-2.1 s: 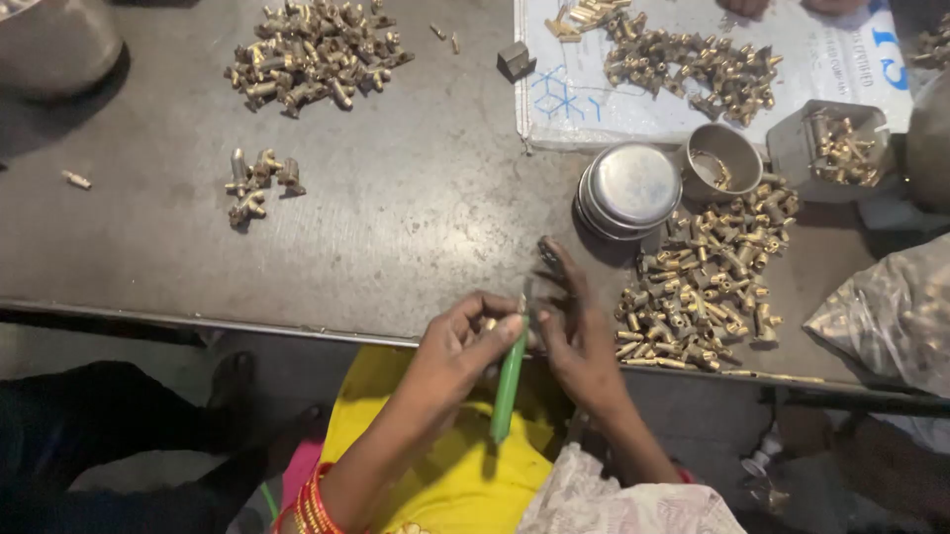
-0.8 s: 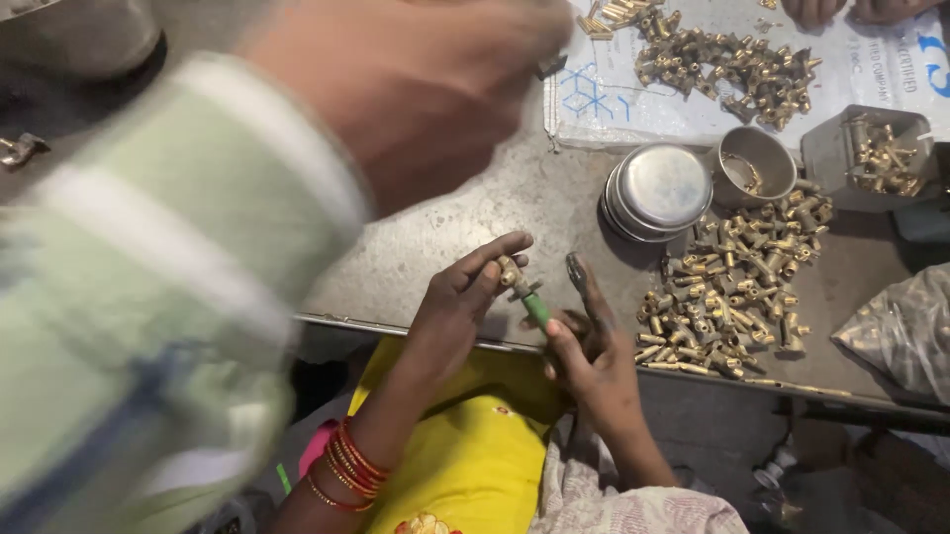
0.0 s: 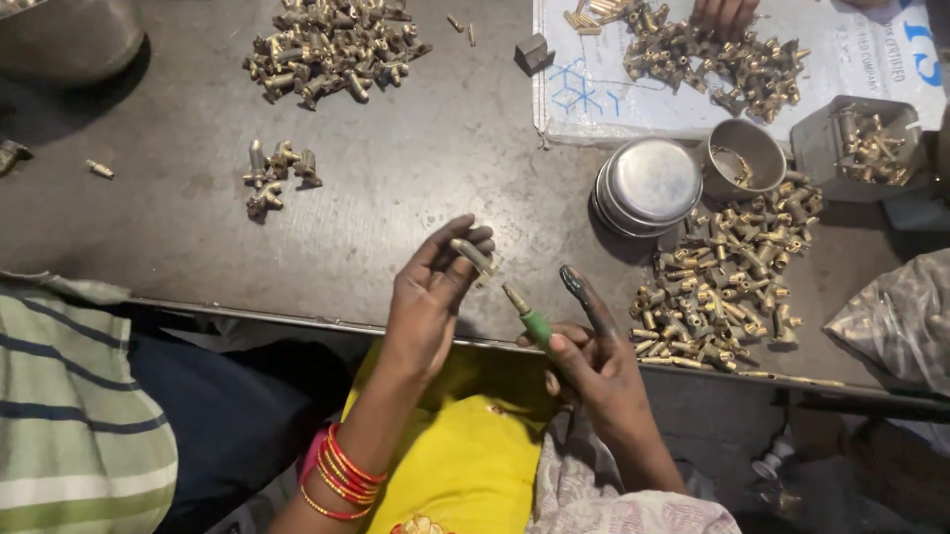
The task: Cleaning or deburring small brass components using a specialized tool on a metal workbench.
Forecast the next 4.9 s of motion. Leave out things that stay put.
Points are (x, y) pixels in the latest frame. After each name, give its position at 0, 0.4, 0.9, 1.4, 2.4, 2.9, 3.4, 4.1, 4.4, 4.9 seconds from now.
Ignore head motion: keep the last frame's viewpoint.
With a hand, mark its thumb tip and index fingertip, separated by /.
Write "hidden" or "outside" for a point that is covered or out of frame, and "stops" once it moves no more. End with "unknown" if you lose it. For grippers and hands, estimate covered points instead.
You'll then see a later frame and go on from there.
green-handled tool: (543, 335) (538, 336) (591, 264) (536, 290) (594, 317) (592, 340) (579, 362) (553, 429) (533, 398) (536, 398)
small brass valve fitting: (473, 257) (501, 300) hidden hidden hidden hidden hidden hidden hidden hidden
small brass valve fitting: hidden hidden hidden hidden (539, 270) (514, 270) (531, 340) (524, 339) (521, 339) (516, 338)
left hand: (468, 258)/(470, 222) (501, 296)/(510, 273) (395, 218)/(371, 178) (301, 151)/(297, 150) (554, 274)/(546, 262) (521, 271)/(514, 224) (564, 340)/(564, 316) (577, 361)/(582, 367) (554, 330)/(569, 335) (549, 332)/(557, 329)
right hand: (553, 339)/(573, 275) (537, 348)/(563, 278) (604, 273)/(649, 224) (537, 299)/(563, 239) (581, 323)/(619, 256) (606, 335)/(623, 271) (591, 377)/(620, 290) (547, 339)/(610, 273) (576, 332)/(595, 242) (586, 317)/(575, 240)

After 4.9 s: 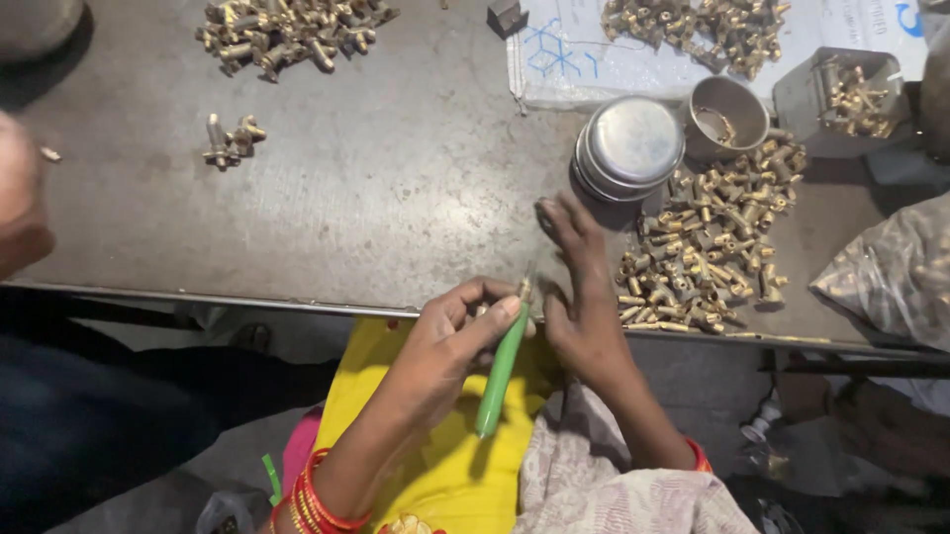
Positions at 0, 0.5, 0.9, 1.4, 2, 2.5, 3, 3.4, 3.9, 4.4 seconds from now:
green-handled tool: (503, 369) (516, 319) (498, 345) (519, 327) (530, 317) (528, 318) (567, 267) (551, 269) (481, 293) (467, 297)
small brass valve fitting: (481, 311) (459, 291) (441, 269) (475, 265) (490, 266) (454, 248) (512, 240) hidden hidden hidden
small brass valve fitting: hidden hidden hidden hidden hidden hidden hidden (263, 162) (356, 225) (417, 257)
left hand: (512, 304)/(523, 301) (498, 280)/(491, 278) (411, 227)/(445, 225) (462, 258)/(472, 226) (482, 266)/(489, 235) (447, 249)/(448, 213) (415, 245)/(413, 217) (254, 192)/(248, 143) (332, 225)/(354, 211) (428, 279)/(423, 253)
right hand: (553, 289)/(535, 210) (531, 328)/(564, 257) (515, 352)/(541, 273) (529, 320)/(540, 254) (549, 313)/(519, 286) (537, 328)/(555, 254) (567, 291)/(565, 259) (553, 275)/(583, 219) (491, 304)/(508, 233) (467, 307)/(473, 233)

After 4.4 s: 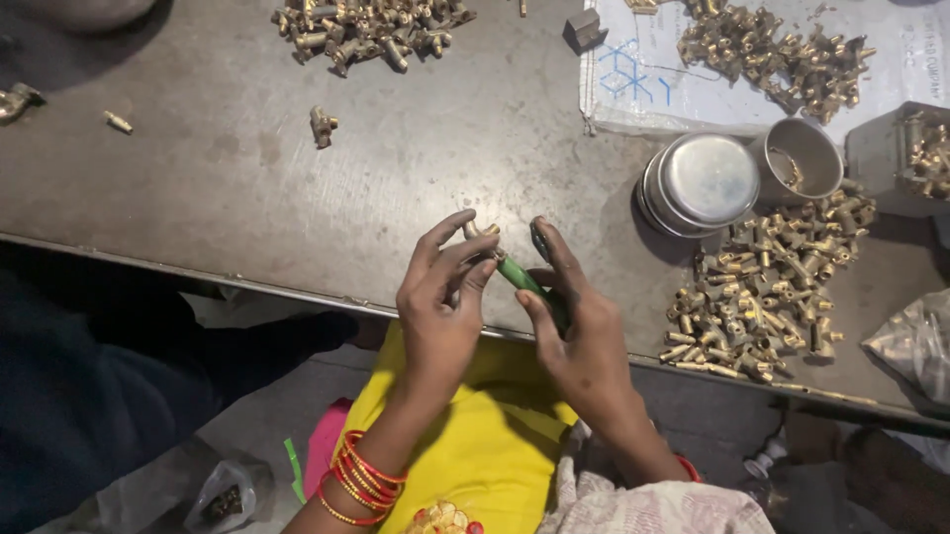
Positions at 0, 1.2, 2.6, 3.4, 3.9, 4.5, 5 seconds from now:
green-handled tool: (527, 285) (538, 367) (530, 390) (539, 322) (555, 309) (562, 320) (560, 309)
small brass valve fitting: (481, 237) (518, 311) (531, 320) (483, 247) (527, 255) (529, 261) (489, 224)
left hand: (489, 262)/(488, 234) (549, 306)/(556, 299) (573, 324)/(569, 331) (466, 202)/(497, 209) (516, 236)/(524, 212) (520, 256)/(533, 226) (484, 224)/(486, 185)
right hand: (523, 295)/(545, 221) (550, 335)/(591, 247) (569, 272)/(544, 230) (552, 333)/(582, 259) (567, 315)/(599, 246) (583, 313)/(564, 268) (576, 317)/(595, 246)

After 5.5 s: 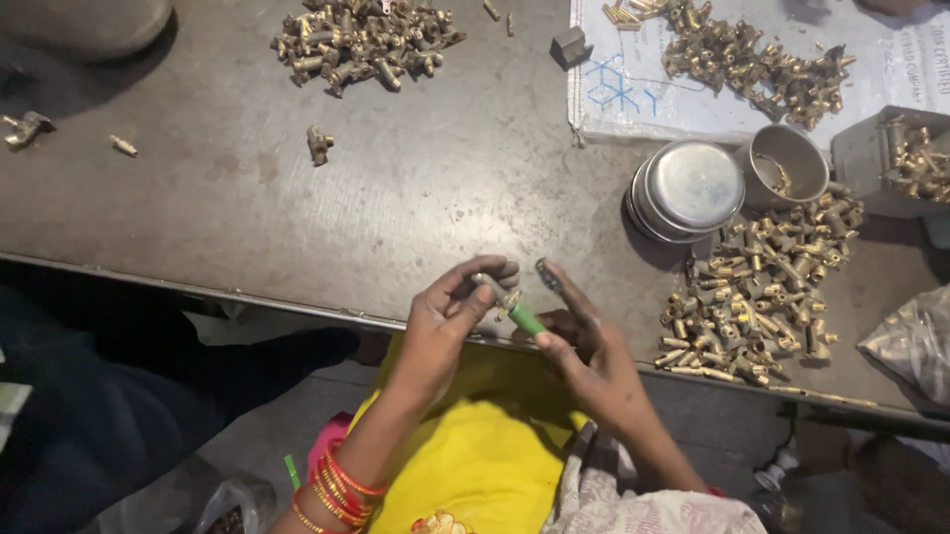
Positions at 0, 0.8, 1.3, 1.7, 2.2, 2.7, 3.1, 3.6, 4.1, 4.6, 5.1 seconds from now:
green-handled tool: (533, 328) (545, 294) (532, 303) (537, 327) (523, 347) (535, 413) (530, 404) (531, 410) (547, 326) (538, 316) (558, 307)
small brass valve fitting: (319, 145) (447, 214) (496, 266) (458, 279) (476, 330) (495, 336) (512, 342) (535, 349) (499, 296) (517, 280) (518, 265)
left hand: (489, 288)/(504, 263) (435, 212)/(437, 209) (502, 286)/(477, 237) (463, 275)/(457, 239) (511, 318)/(518, 298) (549, 344)/(556, 349) (547, 340)/(553, 349) (558, 348)/(558, 356) (529, 287)/(520, 284) (497, 245)/(516, 241) (514, 261)/(526, 226)
right hand: (544, 332)/(560, 261) (556, 312)/(582, 249) (532, 321)/(554, 248) (548, 323)/(560, 259) (534, 361)/(546, 275) (523, 337)/(580, 253) (528, 339)/(598, 244) (542, 302)/(544, 248) (558, 339)/(592, 271) (536, 343)/(573, 268) (563, 322)/(604, 254)

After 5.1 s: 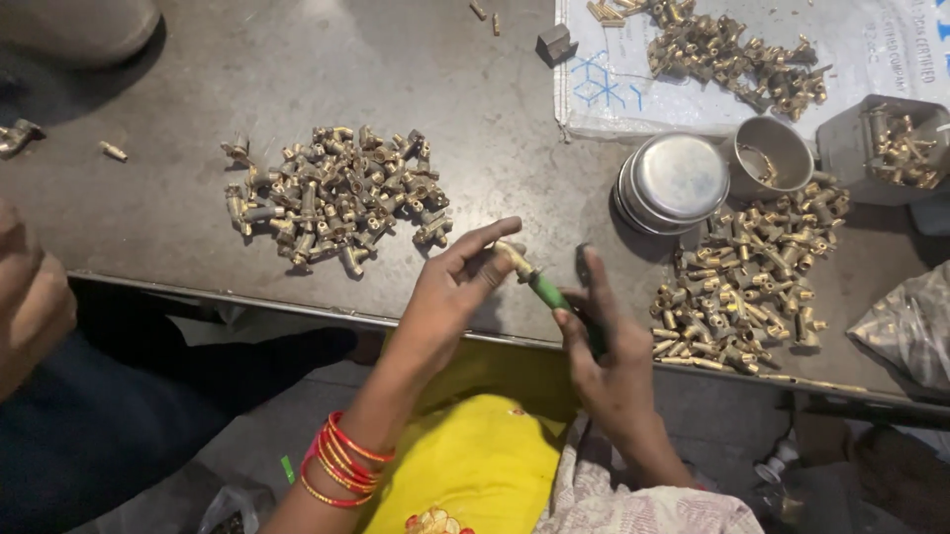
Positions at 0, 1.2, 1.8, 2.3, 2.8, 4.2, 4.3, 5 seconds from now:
green-handled tool: (557, 301) (548, 341) (551, 307) (536, 314) (531, 325) (530, 395) (524, 392) (514, 379)
small brass valve fitting: (512, 258) (506, 315) hidden hidden hidden hidden hidden hidden
small brass valve fitting: (432, 230) (432, 230) (464, 235) (498, 260) (492, 290) hidden hidden (495, 327)
left hand: (512, 255)/(524, 221) (500, 297)/(514, 277) (457, 252)/(457, 247) (498, 284)/(486, 283) (480, 277)/(470, 241) (543, 330)/(549, 339) (539, 328)/(546, 335) (533, 323)/(538, 319)
right hand: (562, 316)/(601, 247) (560, 342)/(567, 269) (561, 313)/(590, 253) (548, 310)/(565, 250) (540, 333)/(547, 268) (516, 322)/(574, 243) (518, 323)/(575, 241) (574, 306)/(540, 245)

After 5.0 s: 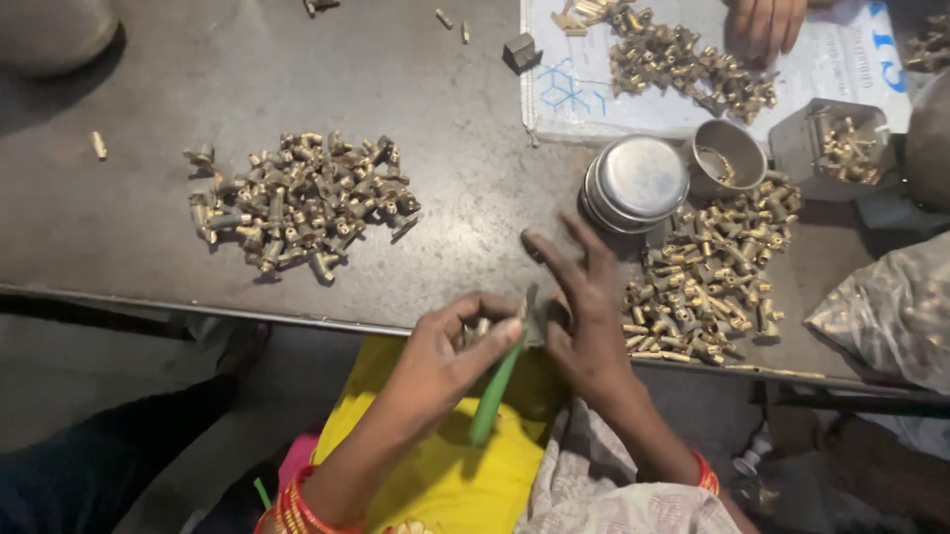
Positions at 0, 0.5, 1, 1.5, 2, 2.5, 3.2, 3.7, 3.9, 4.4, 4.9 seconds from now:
green-handled tool: (497, 384) (515, 329) (509, 323) (509, 318) (514, 317) (523, 341) (510, 330) (582, 261) (552, 285) (503, 313) (512, 337)
small brass valve fitting: (477, 332) (451, 279) (447, 275) (479, 276) (483, 275) (410, 232) (475, 296) hidden hidden hidden hidden
small brass valve fitting: hidden hidden hidden hidden hidden hidden hidden hidden (423, 228) (463, 269) (442, 286)
left hand: (515, 328)/(521, 323) (457, 252)/(470, 255) (408, 245)/(447, 239) (474, 262)/(477, 242) (481, 274)/(488, 235) (404, 232)/(400, 195) (472, 292)/(480, 269) (416, 232)/(408, 216) (437, 238)/(428, 234) (459, 271)/(466, 258) (444, 285)/(434, 248)
right hand: (556, 310)/(521, 249) (521, 338)/(551, 265) (513, 338)/(548, 265) (519, 326)/(551, 249) (526, 319)/(551, 249) (540, 326)/(519, 291) (514, 340)/(533, 271) (598, 273)/(630, 218) (560, 301)/(589, 237) (512, 328)/(526, 260) (518, 331)/(531, 268)

